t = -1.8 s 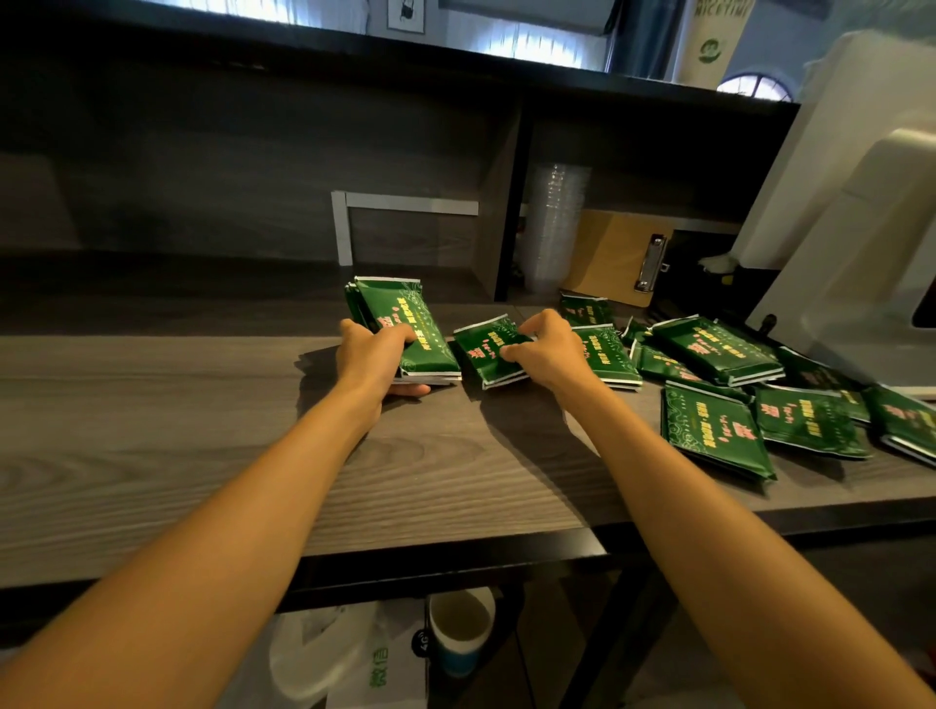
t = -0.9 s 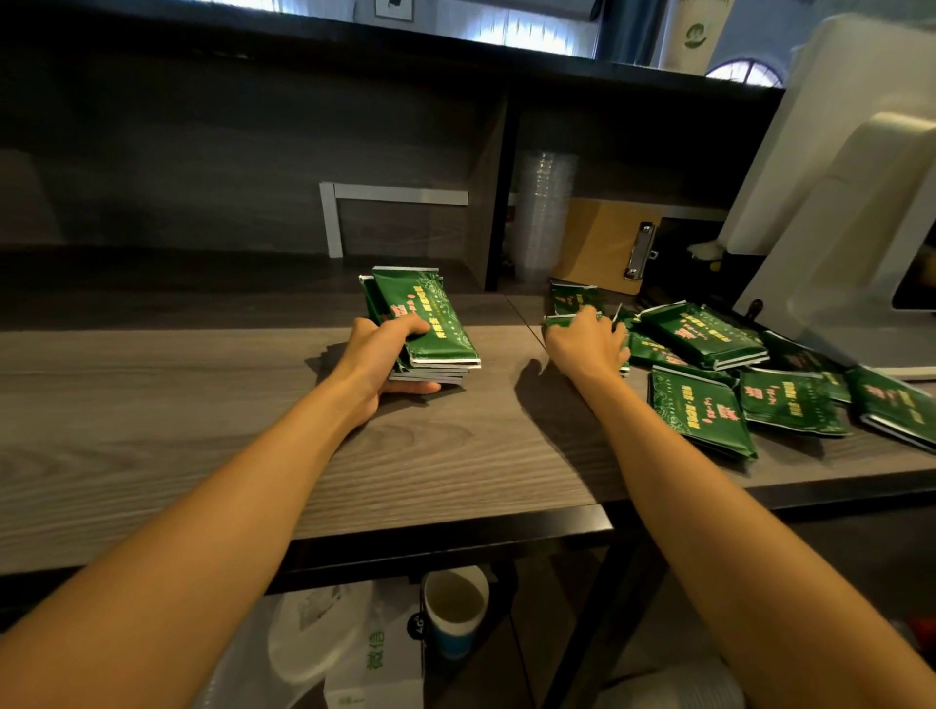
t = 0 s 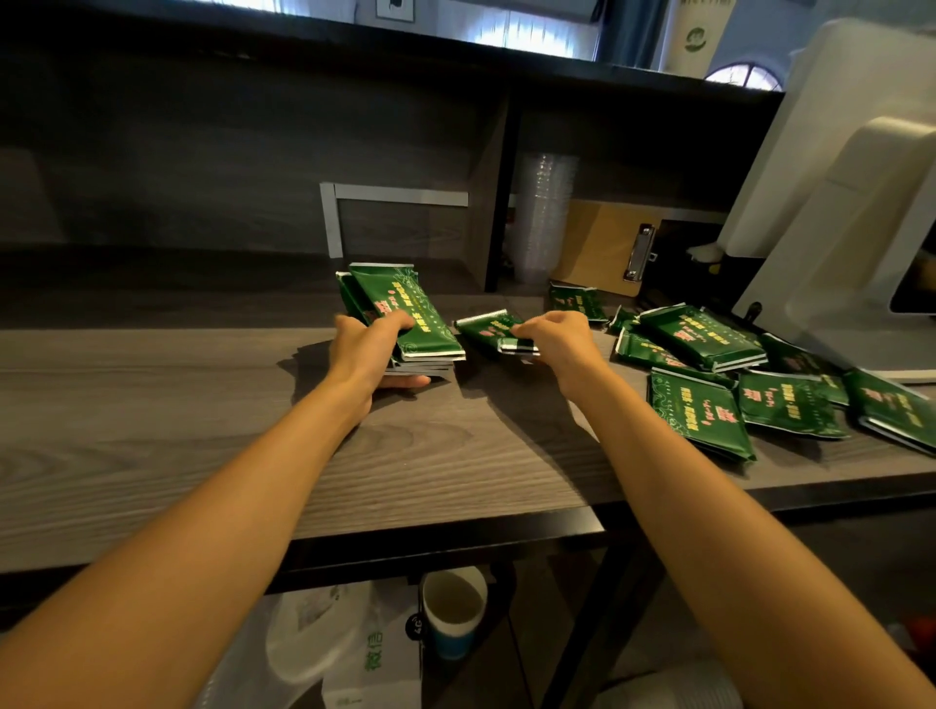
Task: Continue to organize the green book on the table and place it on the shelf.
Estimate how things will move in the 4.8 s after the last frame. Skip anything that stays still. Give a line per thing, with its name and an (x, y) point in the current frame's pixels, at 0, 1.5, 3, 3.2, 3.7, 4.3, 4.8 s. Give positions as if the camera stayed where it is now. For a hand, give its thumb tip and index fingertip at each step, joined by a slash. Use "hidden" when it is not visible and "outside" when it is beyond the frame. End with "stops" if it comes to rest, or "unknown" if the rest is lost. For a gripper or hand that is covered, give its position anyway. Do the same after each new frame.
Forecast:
stack of green packets: (401, 322) (516, 355) (415, 324) (415, 325) (404, 323) (407, 323) (409, 310)
green packet: (493, 332) (523, 337) (410, 295) (408, 294) (394, 289) hidden hidden
green packet: (701, 412) (698, 401) (476, 315) (476, 316) (470, 313) (451, 292) (418, 301)
left hand: (412, 318)/(388, 319) (533, 350)/(523, 357) (432, 295)/(412, 320) (430, 300)/(420, 321) (411, 305)/(388, 317) (410, 301)/(383, 313) (443, 318)/(396, 295)
right hand: (512, 327)/(513, 330) (610, 389)/(635, 383) (477, 324)/(503, 285) (479, 321)/(485, 298) (511, 309)/(503, 313) (484, 322)/(475, 333) (484, 323)/(478, 326)

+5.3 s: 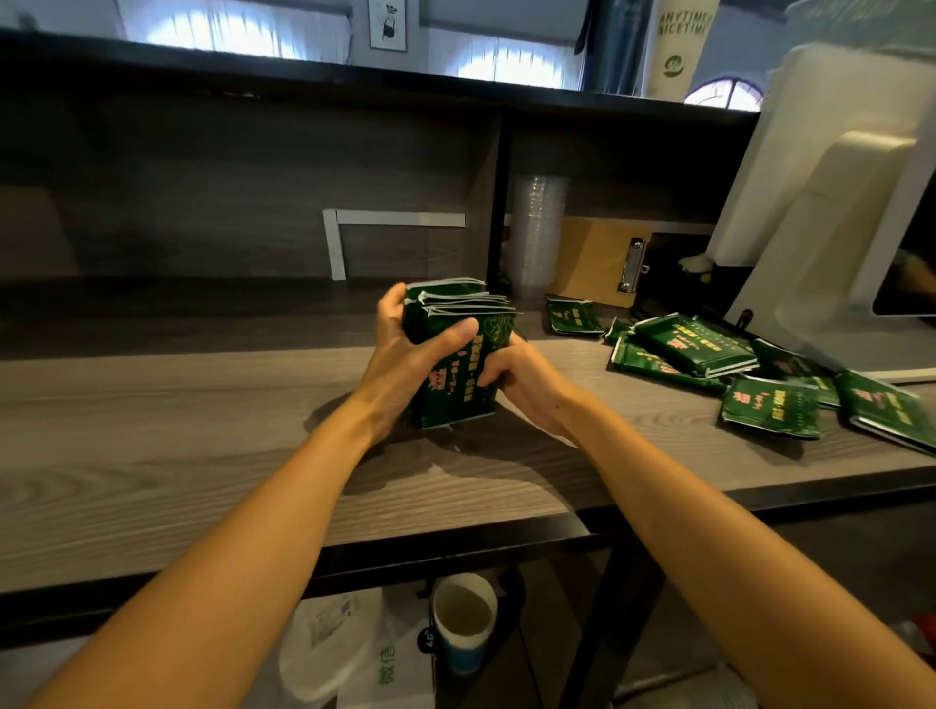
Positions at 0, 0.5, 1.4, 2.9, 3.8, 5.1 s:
stack of green packets: (456, 354) (450, 348) (536, 342) (464, 350) (562, 361) (446, 340)
green packet: (465, 365) (456, 358) (544, 336) hidden hidden hidden
green packet: (651, 364) (651, 364) (598, 353) (484, 327) (574, 340) (457, 320)
green packet: (771, 406) (771, 406) (771, 406) (771, 406) (787, 405) (537, 378)
green packet: (696, 345) (696, 345) (696, 345) (696, 345) (696, 345) (575, 338)
left hand: (479, 335)/(419, 280) (462, 354)/(431, 317) (550, 331)/(546, 334) (469, 284)/(460, 324) (578, 343)/(558, 349) (455, 325)/(455, 330)
right hand: (483, 382)/(452, 324) (473, 381)/(462, 320) (605, 365)/(602, 346) (496, 329)/(495, 303) (670, 378)/(691, 357) (518, 378)/(549, 337)

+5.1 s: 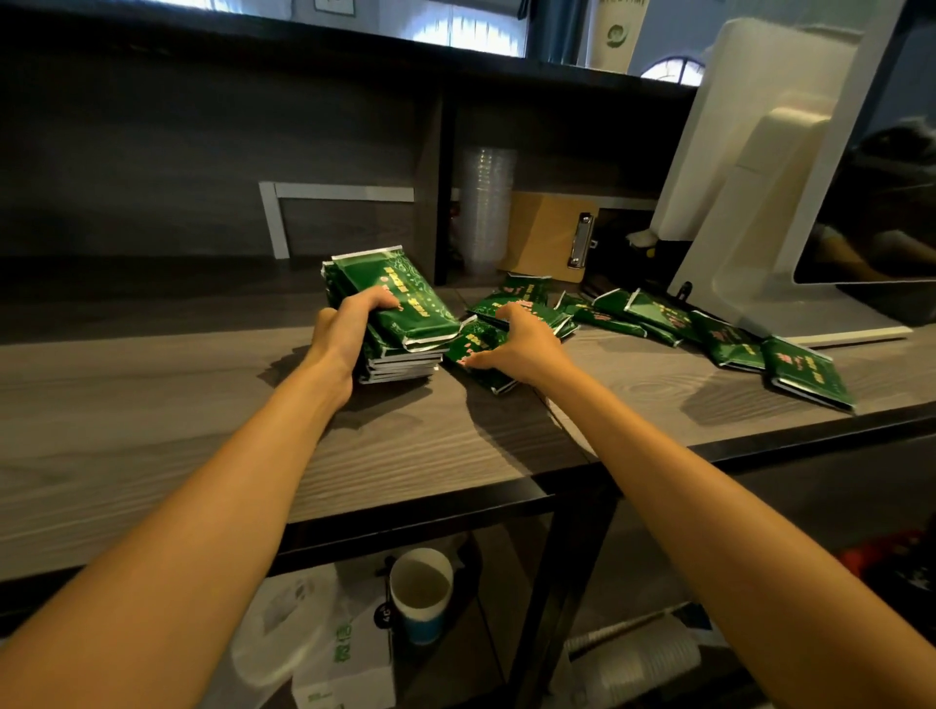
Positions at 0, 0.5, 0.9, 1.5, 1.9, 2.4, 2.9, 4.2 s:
stack of green packets: (389, 316) (361, 302) (369, 310) (389, 314) (373, 311) (339, 299) (355, 304) (412, 330)
green packet: (398, 295) (379, 290) hidden hidden hidden hidden hidden hidden
green packet: (483, 352) (456, 275) (389, 292) (391, 288) (373, 287) hidden hidden hidden
green packet: (521, 311) (524, 313) (527, 315) (500, 307) (467, 319) (388, 272) (390, 297) (415, 339)
left hand: (397, 300)/(398, 305) (378, 300)/(333, 279) (366, 257)/(336, 279) (395, 296)/(398, 300) (379, 292)/(376, 296) (368, 288)/(280, 264) (372, 289)/(310, 266) (423, 334)/(382, 279)
right hand: (465, 353)/(496, 312) (473, 292)/(460, 268) (402, 294)/(416, 294) (507, 308)/(526, 289) (487, 330)/(494, 312) (417, 291)/(425, 292) (411, 312)/(413, 265) (424, 383)/(400, 324)

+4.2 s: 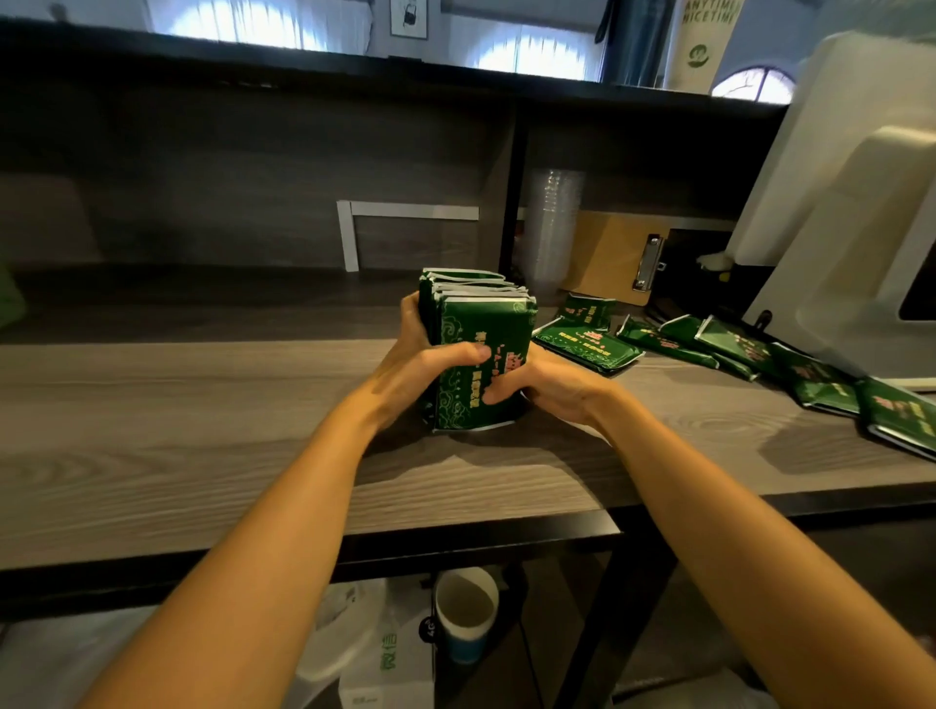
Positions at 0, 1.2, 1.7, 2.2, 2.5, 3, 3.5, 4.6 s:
stack of green packets: (477, 351) outside outside hidden hidden hidden outside hidden
green packet: (483, 363) outside hidden hidden hidden hidden hidden hidden
left hand: (490, 358)/(450, 300) outside outside unknown
right hand: (485, 404)/(463, 343) outside outside outside outside outside outside outside

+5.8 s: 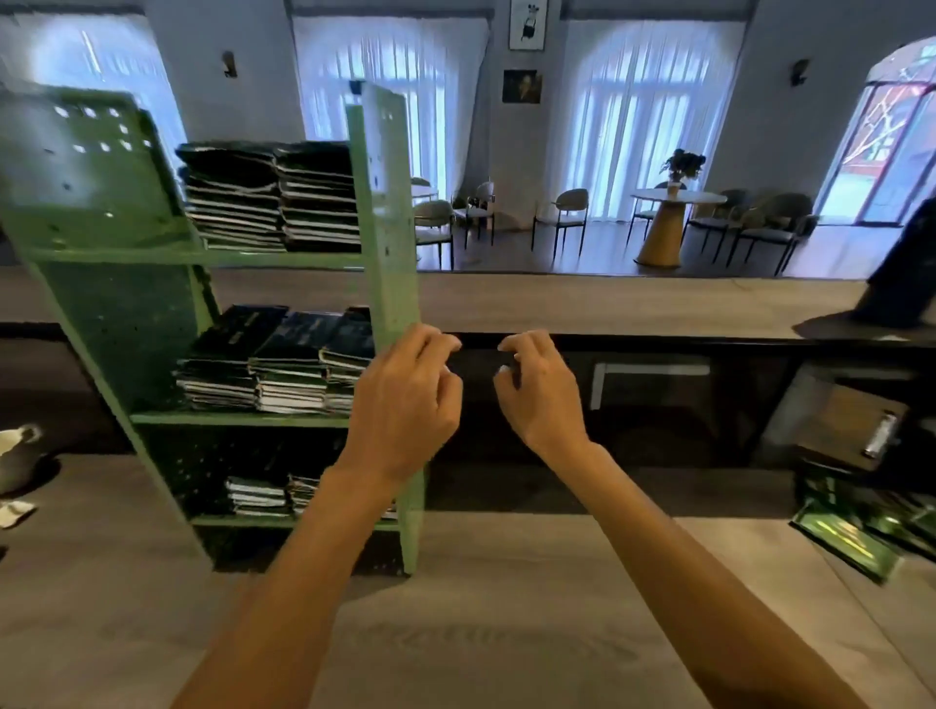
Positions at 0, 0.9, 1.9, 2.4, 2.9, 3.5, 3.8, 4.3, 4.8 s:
green packet: (845, 538) (915, 537) (865, 596) (852, 598) (838, 597) (819, 599) (812, 594) (838, 599) (887, 610)
green packet: hidden (837, 497) (837, 497) (833, 498) (782, 519) (761, 524) (787, 505) (752, 515) (787, 510)
left hand: (446, 362)/(455, 353) (846, 530)/(829, 526) (768, 533)/(757, 532) (757, 543)/(761, 540) (739, 531)/(719, 506) (724, 536)/(705, 512) (712, 528)/(693, 507) (754, 523)/(742, 515) (804, 535)/(781, 514)
right hand: (498, 366)/(501, 345) (892, 572)/(884, 563) (799, 546)/(788, 527) (815, 527)/(826, 500) (828, 566)/(789, 535) (793, 543)/(797, 540) (825, 532)/(841, 535) (784, 543)/(798, 544) (867, 524)/(862, 515)

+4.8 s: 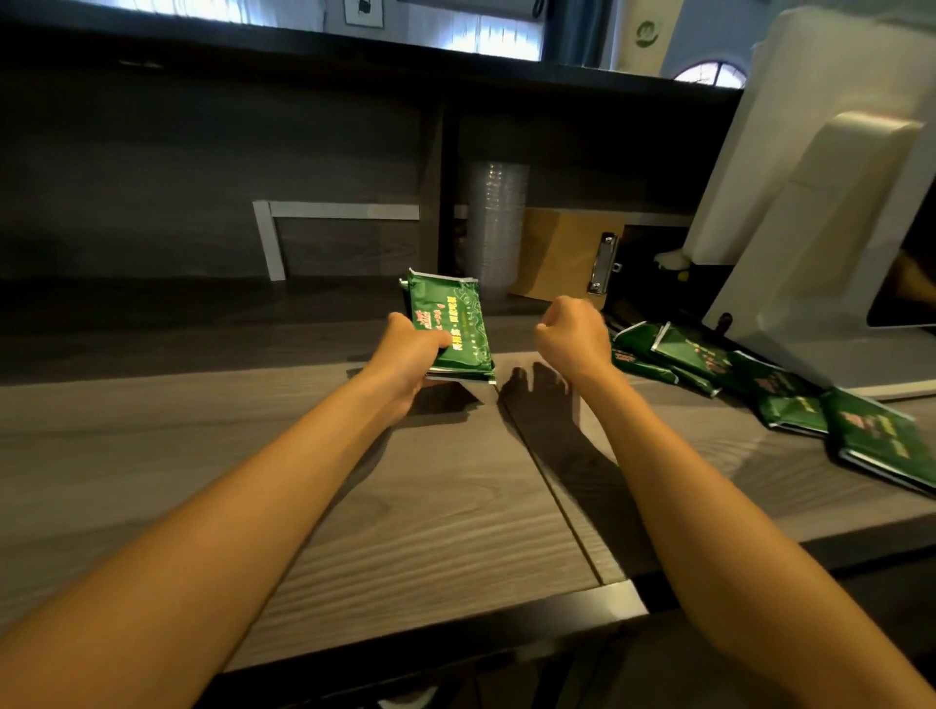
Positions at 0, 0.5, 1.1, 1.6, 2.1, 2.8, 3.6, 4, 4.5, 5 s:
green packet: (446, 351) (533, 327) (587, 361) (448, 342) (402, 326) (268, 349) (308, 358) (318, 351) (306, 314) (322, 305)
green packet: (449, 323) (533, 308) (588, 345) (452, 325) (407, 313) (274, 332) (315, 340) (333, 330) (336, 319) hidden
green packet: (882, 437) (882, 437) (856, 433) (596, 385) (582, 388) (469, 418) (471, 416) (435, 360) (388, 341) (370, 334)
green packet: (782, 398) (782, 398) (743, 375) (547, 381) (516, 383) (409, 438) (385, 455) stops
green packet: (692, 354) (692, 354) (692, 354) (554, 318) (543, 305) (473, 327) stops
green packet: (643, 364) (643, 364) (643, 364) (544, 364) (456, 364) (305, 425) (297, 441) stops
left hand: (447, 337)/(431, 322) (536, 323)/(519, 309) (594, 359)/(568, 343) (450, 334)/(431, 320) (402, 320)/(385, 312) (267, 344)/(255, 333) (292, 342)/(288, 338) (301, 324)/(294, 314) (316, 316)/(313, 296) (354, 309)/(332, 301)
right hand: (546, 325)/(549, 321) (628, 318)/(638, 308) (714, 395)/(742, 378) (577, 372)/(550, 352) (499, 324)/(520, 308) (369, 352)/(392, 330) (423, 399)/(466, 397) (450, 349)/(433, 334) (404, 333)/(402, 319) (404, 340)/(421, 308)

